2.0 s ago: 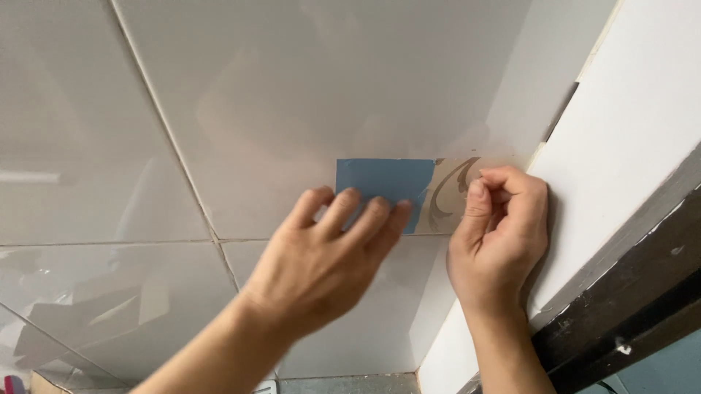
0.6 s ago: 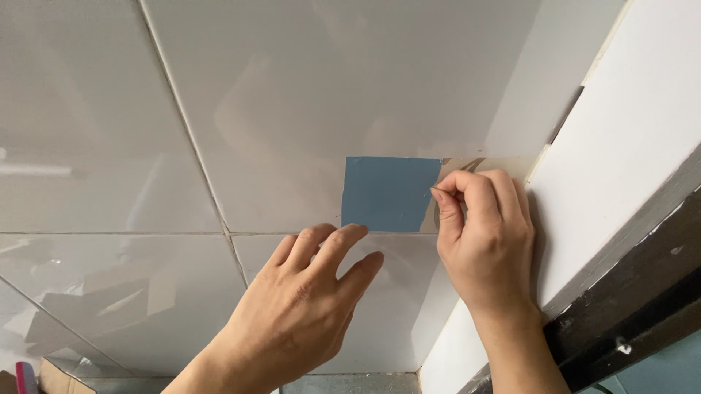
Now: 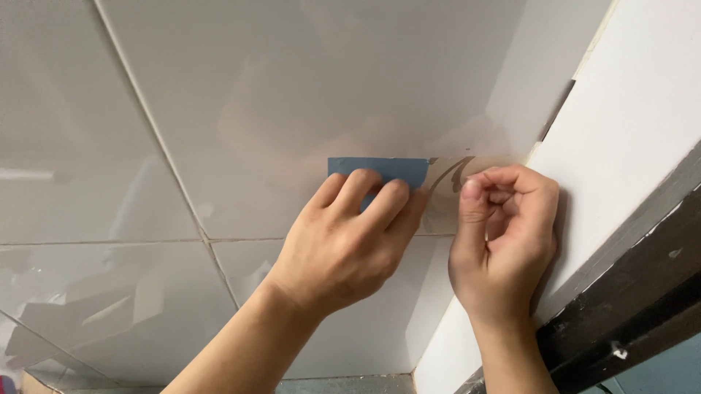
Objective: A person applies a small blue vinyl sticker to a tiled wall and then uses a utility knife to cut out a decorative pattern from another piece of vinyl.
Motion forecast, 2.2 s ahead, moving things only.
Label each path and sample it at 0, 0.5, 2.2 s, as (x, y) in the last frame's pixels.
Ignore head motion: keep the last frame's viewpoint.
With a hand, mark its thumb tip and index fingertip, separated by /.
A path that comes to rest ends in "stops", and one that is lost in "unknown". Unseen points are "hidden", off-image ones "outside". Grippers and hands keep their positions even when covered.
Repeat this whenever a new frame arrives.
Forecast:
left hand: (407, 197)/(418, 184) (400, 188)/(412, 189) outside
right hand: (467, 183)/(488, 175) (463, 191)/(489, 174) (375, 231)/(422, 140)

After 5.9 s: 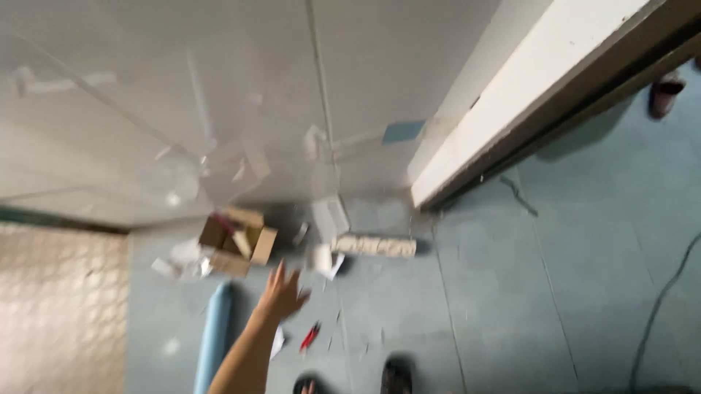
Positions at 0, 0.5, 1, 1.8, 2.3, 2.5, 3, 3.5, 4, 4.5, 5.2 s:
patterned vinyl square with grid backing: hidden hidden hidden hidden hidden hidden (352, 292) (329, 294) (286, 273) (322, 294) (326, 314)
plain white paper square: (321, 259) (321, 259) (312, 273) (338, 281) (342, 276) (345, 277) (316, 281) stops
left hand: (311, 292)/(302, 266) (326, 299)/(319, 284) (311, 279)/(305, 264) (319, 298)/(315, 296) (333, 287)/(320, 271) (325, 282)/(322, 283) (304, 271)/(303, 265) (310, 298)/(311, 286) (288, 287)/(284, 296) (327, 332)/(326, 326) (330, 348)/(336, 335)

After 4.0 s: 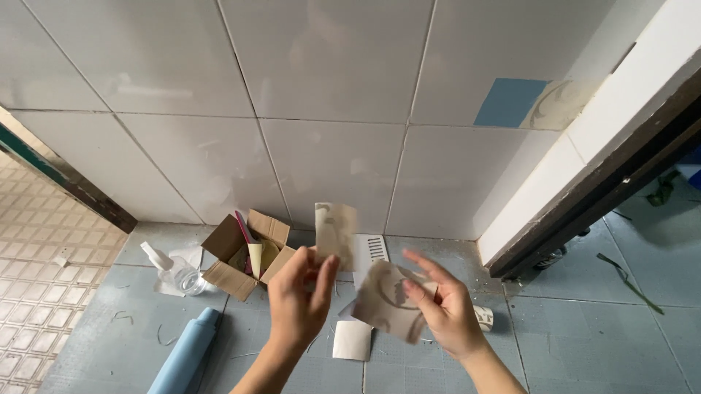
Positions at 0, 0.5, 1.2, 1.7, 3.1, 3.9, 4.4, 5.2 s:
patterned vinyl square with grid backing: (336, 234) (395, 271) (415, 286) (418, 289) (417, 309) (426, 313) stops
beige vinyl square with swirl pattern: (392, 301) hidden hidden (434, 361) (430, 371) stops
left hand: (336, 261)/(328, 276) (416, 327)/(414, 314) (435, 345)/(444, 319) (427, 325)/(435, 306) (426, 331)/(436, 316) stops
right hand: (404, 292)/(402, 260) (423, 308)/(419, 328) (443, 341)/(436, 349) (446, 328)/(457, 353) (446, 355)/(440, 356) (441, 353)/(438, 360) (443, 354)/(449, 361) (443, 354)/(447, 361)

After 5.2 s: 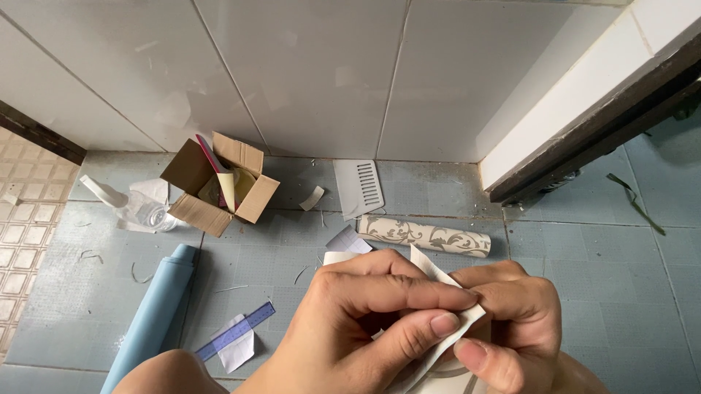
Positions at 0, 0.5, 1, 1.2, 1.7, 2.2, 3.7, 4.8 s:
patterned vinyl square with grid backing: (442, 293) (442, 294) (443, 295) (443, 294) (443, 293) (443, 292) (410, 273) (406, 272)
beige vinyl square with swirl pattern: (449, 378) (448, 378) (450, 379) (450, 380) (450, 379) (450, 377) (433, 374) (431, 372)
left hand: (447, 326)/(465, 308) (445, 324)/(464, 306) (447, 326)/(466, 307) (447, 324)/(466, 306) (448, 324)/(467, 304) (447, 323)/(466, 303) (410, 332)/(425, 314) (408, 327)/(422, 313)
right hand: (466, 353)/(469, 358) (465, 352)/(459, 356) (467, 353)/(461, 355) (467, 352)/(456, 354) (468, 352)/(457, 353) (468, 350)/(456, 351) (446, 334)/(459, 345) (443, 331)/(464, 343)

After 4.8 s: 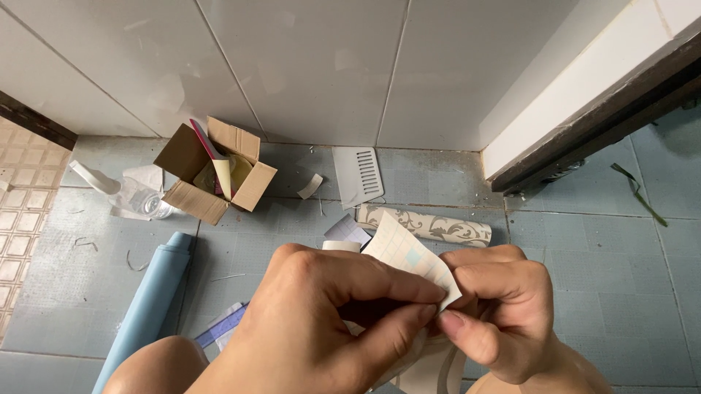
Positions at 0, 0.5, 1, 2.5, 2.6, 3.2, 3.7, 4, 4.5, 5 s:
patterned vinyl square with grid backing: (411, 265) (408, 266) (407, 269) (412, 279) (413, 280) (425, 300) (427, 302) (427, 299) (416, 274) (402, 268)
beige vinyl square with swirl pattern: (435, 369) (433, 371) (434, 375) (433, 387) (435, 389) (449, 392) (449, 391) (450, 389) (442, 385) (438, 379)
left hand: (413, 324)/(427, 309) (416, 329)/(428, 314) (418, 330)/(427, 318) (428, 351)/(435, 331) (430, 348)/(439, 331) (437, 347)/(444, 340) (435, 340)/(444, 333) (437, 339)/(444, 328) (425, 351)/(435, 325) (415, 349)/(442, 336)
right hand: (449, 327)/(470, 339) (456, 335)/(471, 340) (453, 336)/(469, 344) (463, 360)/(447, 358) (462, 364)/(445, 358) (467, 367)/(439, 362) (466, 366)/(445, 360) (468, 361)/(451, 359) (464, 352)/(450, 351) (457, 341)/(460, 350)

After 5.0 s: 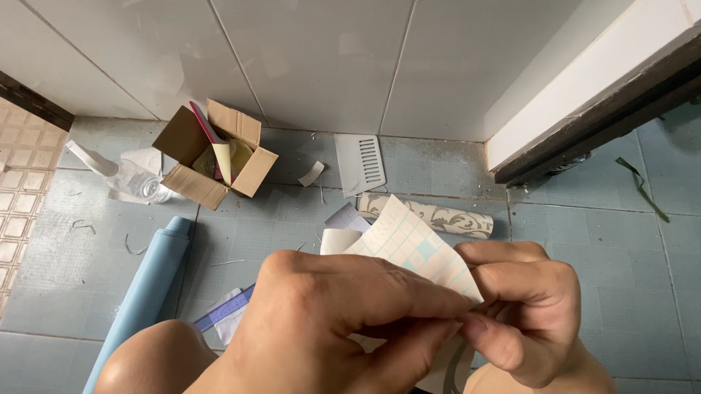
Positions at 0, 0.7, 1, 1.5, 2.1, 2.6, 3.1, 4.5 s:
patterned vinyl square with grid backing: (416, 256) (413, 252) (412, 251) (411, 249) (411, 246) (416, 237) (422, 243) (457, 261)
beige vinyl square with swirl pattern: (449, 369) (441, 365) (442, 365) (442, 364) (442, 361) (446, 354) (462, 368) (472, 372)
left hand: (431, 338)/(462, 325) (430, 331)/(449, 326) (434, 330)/(449, 325) (429, 328)/(451, 319) (423, 324)/(449, 312) (464, 292)/(458, 285) (485, 321)/(474, 298) (470, 325)/(457, 280)
right hand: (470, 331)/(471, 340) (466, 330)/(470, 340) (465, 327)/(477, 339) (466, 326)/(478, 337) (466, 329)/(470, 336) (477, 282)/(475, 309) (497, 305)/(495, 318) (503, 336)/(471, 289)

